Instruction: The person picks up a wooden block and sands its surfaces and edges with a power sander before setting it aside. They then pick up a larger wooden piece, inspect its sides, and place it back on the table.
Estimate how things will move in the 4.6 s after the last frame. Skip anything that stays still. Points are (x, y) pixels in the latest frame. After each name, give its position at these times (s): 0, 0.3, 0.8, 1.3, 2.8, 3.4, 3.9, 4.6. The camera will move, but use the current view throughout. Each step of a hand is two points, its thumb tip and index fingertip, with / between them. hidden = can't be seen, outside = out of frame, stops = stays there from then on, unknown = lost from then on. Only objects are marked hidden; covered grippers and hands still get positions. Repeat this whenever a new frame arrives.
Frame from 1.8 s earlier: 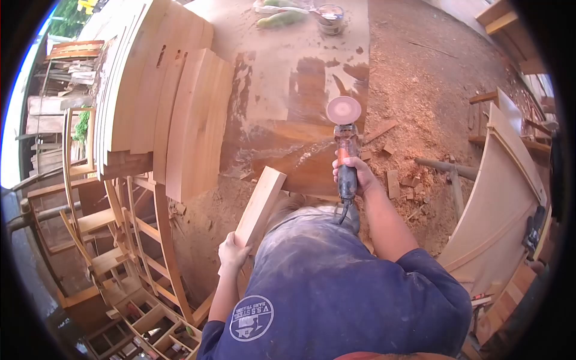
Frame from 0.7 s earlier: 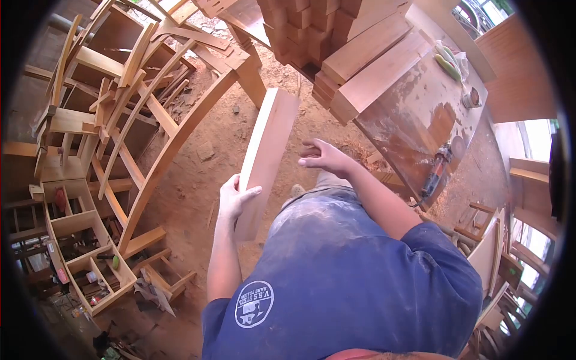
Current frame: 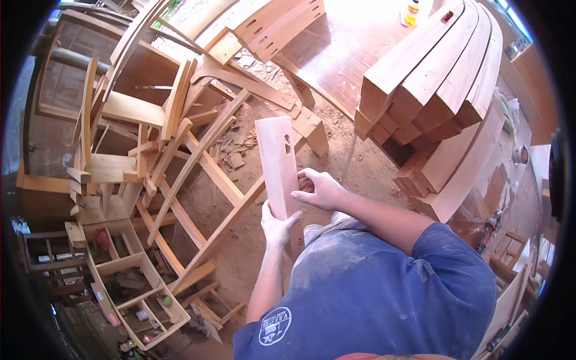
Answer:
slotted wooden block: (281, 180) (248, 110) outside outside outside stops
left hand: (300, 211)/(272, 196) (258, 132)/(234, 118) outside (259, 4)/outside outside (468, 189)/(470, 185) (483, 177)/(487, 151) (487, 168)/(486, 152)
right hand: (295, 195)/(301, 181) (346, 190)/(350, 184) (352, 186)/(360, 186) (342, 191)/(349, 195) (355, 224)/(353, 227) (393, 282)/(389, 283) (408, 282)/(405, 282) (487, 244)/(488, 244)

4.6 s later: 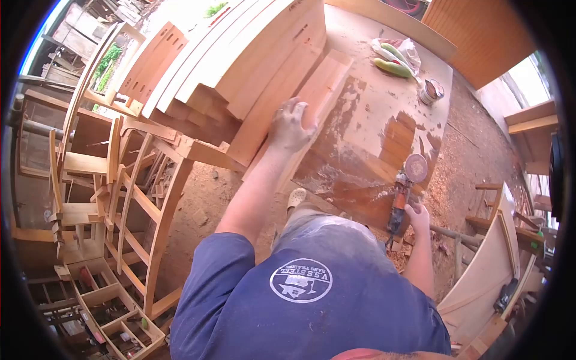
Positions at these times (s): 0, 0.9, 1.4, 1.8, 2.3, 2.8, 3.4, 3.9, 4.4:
slotted wooden block: (270, 103) (270, 103) (270, 103) (270, 103) (270, 103) (270, 103) (270, 103) (283, 90) (274, 100)
left hand: (313, 120)/(305, 105) (230, 147)/(225, 146) (261, 285)/(280, 237) (283, 254)/(284, 214) (290, 242)/(286, 205) (225, 351)/(220, 308) (271, 139)/(239, 122) (269, 137)/(245, 128) (263, 135)/(233, 126)
right hand: (406, 206)/(414, 206) (391, 197)/(404, 197) (393, 197)/(404, 194) (392, 197)/(402, 196) (389, 200)/(397, 199) (391, 198)/(402, 196) stops

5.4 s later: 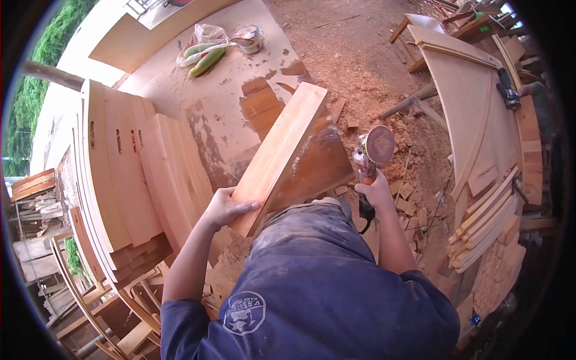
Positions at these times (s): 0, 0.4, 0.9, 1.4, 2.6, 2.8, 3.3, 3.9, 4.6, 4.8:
orange and black power disc sander: (367, 169) (390, 196) (370, 146) (382, 136) (298, 182) (308, 177) (354, 154) (264, 191) (258, 195) (267, 181)
slotted wooden block: (279, 155) (305, 168) (301, 164) (301, 164) (303, 161) (304, 162) (299, 165) stops
left hand: (259, 205)/(251, 197) (275, 194)/(270, 176) (335, 206)/(333, 162) (361, 211)/(364, 189) (249, 181)/(241, 169) (249, 183)/(241, 173) (237, 178)/(237, 176) (211, 180)/(234, 175) (208, 193)/(223, 187) (216, 189)/(224, 187)
right hand: (357, 186)/(363, 173) (376, 202)/(383, 195) (355, 151)/(366, 141) (377, 138)/(369, 132) (295, 196)/(310, 182) (306, 191)/(319, 177) (346, 169)/(351, 159) (264, 206)/(270, 192) (257, 209)/(263, 195) (265, 196)/(273, 183)

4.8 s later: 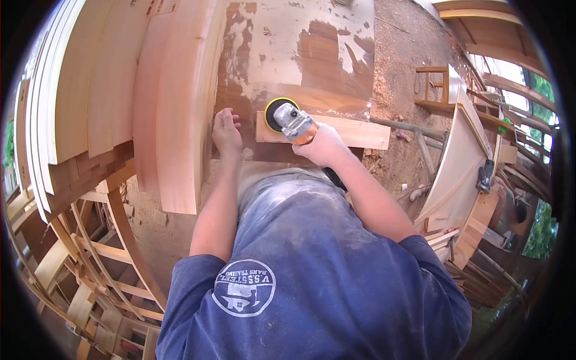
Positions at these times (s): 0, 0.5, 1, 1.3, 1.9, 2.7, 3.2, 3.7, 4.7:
orange and black power disc sander: (303, 132) (374, 151) (384, 154) (337, 144) (287, 140) (395, 157) (400, 163) (401, 166) (298, 147)
slotted wooden block: (324, 130) (334, 133) (337, 131) (326, 130) (326, 130) (343, 135) (344, 135) (352, 135) (339, 133)
left hand: (226, 109)/(232, 111) (277, 101)/(269, 107) (276, 100)/(268, 109) (230, 112)/(238, 120) (221, 133)/(225, 134) (281, 109)/(272, 108) (280, 109)/(271, 111) (280, 109)/(272, 111) (252, 88)/(256, 89)
right hand: (296, 148)/(305, 138) (363, 158)/(369, 151) (371, 157)/(374, 155) (325, 157)/(332, 143) (272, 153)/(285, 141) (393, 150)/(383, 156) (400, 156)/(387, 161) (399, 161)/(386, 169) (281, 159)/(303, 152)

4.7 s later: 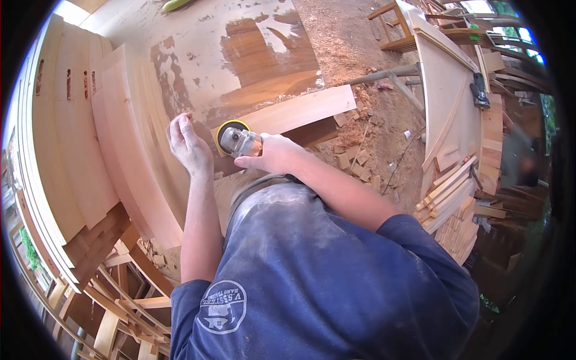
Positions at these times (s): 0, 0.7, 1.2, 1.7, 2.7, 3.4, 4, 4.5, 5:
orange and black power disc sander: (252, 147) (370, 118) (358, 117) (244, 136) (348, 127) (372, 130) (322, 130) (259, 153) (317, 134)
slotted wooden block: (286, 115) (311, 107) (293, 111) (287, 113) (308, 113) (312, 107) (298, 119) (285, 124) (296, 119)
left hand: (182, 118)/(190, 115) (247, 112)/(239, 115) (232, 108)/(227, 111) (172, 110)/(176, 110) (253, 138)/(240, 115) (262, 138)/(260, 122) (242, 151)/(229, 134) (236, 153)/(227, 135) (244, 152)/(229, 135)
right hand: (237, 166)/(263, 148) (363, 111)/(361, 120) (347, 107)/(346, 114) (230, 153)/(254, 140) (341, 128)/(341, 130) (368, 127)/(363, 130) (313, 140)/(317, 131) (247, 173)/(265, 153) (305, 144)/(312, 137)

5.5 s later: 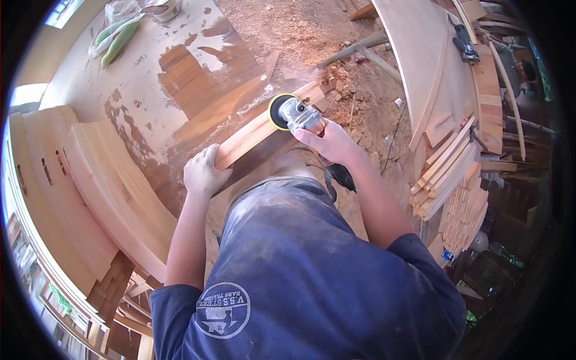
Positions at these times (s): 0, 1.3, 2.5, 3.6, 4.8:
orange and black power disc sander: (312, 127) (217, 181) (336, 113) (366, 139) (237, 168)
slotted wooden block: (267, 123) (229, 151) (266, 124) (272, 128) (241, 140)
left hand: (228, 168)/(218, 149) (183, 197)/(172, 186) (221, 152)/(214, 149) (236, 169)/(218, 156) (205, 182)/(186, 161)
right hand: (296, 135)/(303, 130) (209, 205)/(228, 172) (321, 110)/(325, 112) (357, 140)/(357, 139) (225, 187)/(242, 159)

